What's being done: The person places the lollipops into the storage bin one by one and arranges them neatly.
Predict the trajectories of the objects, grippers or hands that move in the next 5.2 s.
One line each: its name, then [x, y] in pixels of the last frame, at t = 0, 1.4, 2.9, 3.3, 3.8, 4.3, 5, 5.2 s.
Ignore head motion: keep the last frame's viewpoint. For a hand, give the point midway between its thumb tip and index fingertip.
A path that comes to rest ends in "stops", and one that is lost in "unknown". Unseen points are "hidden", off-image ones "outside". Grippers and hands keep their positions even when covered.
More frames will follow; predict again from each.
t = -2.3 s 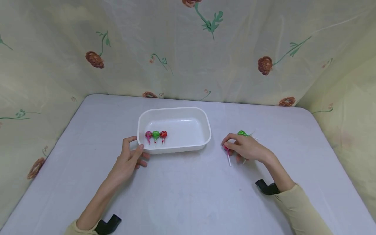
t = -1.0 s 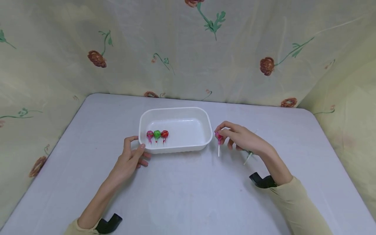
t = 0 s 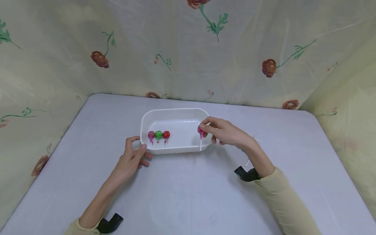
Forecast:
pink lollipop: [201, 131] [176, 130] [172, 136] stops
right hand: [204, 129] [180, 127] [183, 129] [189, 126] [202, 127] [219, 131] [237, 141] [240, 142]

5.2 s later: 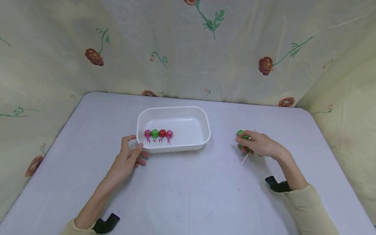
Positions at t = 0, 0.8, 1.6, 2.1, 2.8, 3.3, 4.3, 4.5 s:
green lollipop: hidden hidden [241, 145] [227, 135] [204, 130] [188, 127] [178, 133] [177, 133]
right hand: [237, 140] [240, 145] [236, 140] [225, 131] [205, 127] [191, 124] [182, 130] [182, 131]

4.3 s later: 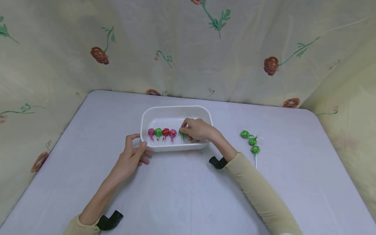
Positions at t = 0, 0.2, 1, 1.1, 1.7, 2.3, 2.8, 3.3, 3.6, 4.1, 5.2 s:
green lollipop: [244, 134] [244, 134] [244, 134] [244, 134] [244, 134] [244, 134] [244, 134] [245, 134] [244, 133] [239, 131] [199, 124]
right hand: [186, 129] [185, 130] [185, 129] [185, 128] [197, 123] [224, 124] [240, 121] [243, 132] [241, 132] [236, 126] [201, 121]

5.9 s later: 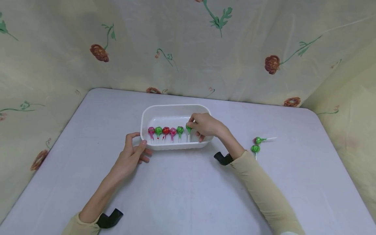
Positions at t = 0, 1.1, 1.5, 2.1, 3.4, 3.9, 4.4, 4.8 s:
green lollipop: [256, 149] [256, 149] [256, 149] [256, 149] [256, 149] [255, 150] [250, 146] [234, 134]
right hand: [192, 126] [191, 128] [190, 128] [191, 127] [248, 141] [251, 146] [246, 143] [233, 132]

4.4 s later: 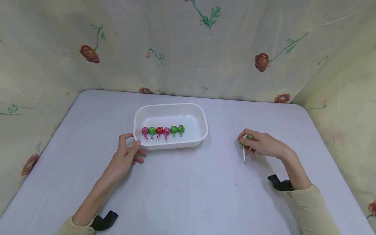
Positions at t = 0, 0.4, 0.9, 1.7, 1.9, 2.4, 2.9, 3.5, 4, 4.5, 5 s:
green lollipop: [243, 143] [226, 132] [207, 122] [190, 122] [190, 124] [189, 128] stops
right hand: [239, 140] [226, 130] [208, 121] [192, 121] [192, 123] [190, 126] [190, 127] [193, 123] [192, 127] [192, 126] [194, 120]

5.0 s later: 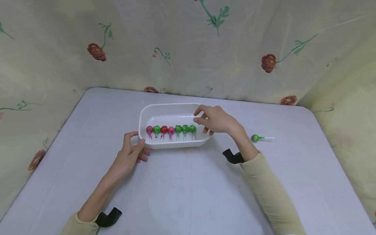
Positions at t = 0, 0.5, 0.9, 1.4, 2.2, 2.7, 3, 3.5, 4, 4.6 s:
green lollipop with pink patch: [255, 138] [255, 138] [255, 138] [256, 138] [241, 134] [212, 121] [201, 121] [199, 124] [199, 128] [199, 130]
right hand: [199, 120] [225, 122] [248, 130] [254, 139] [238, 131] [213, 119] [204, 120] [201, 122] stops

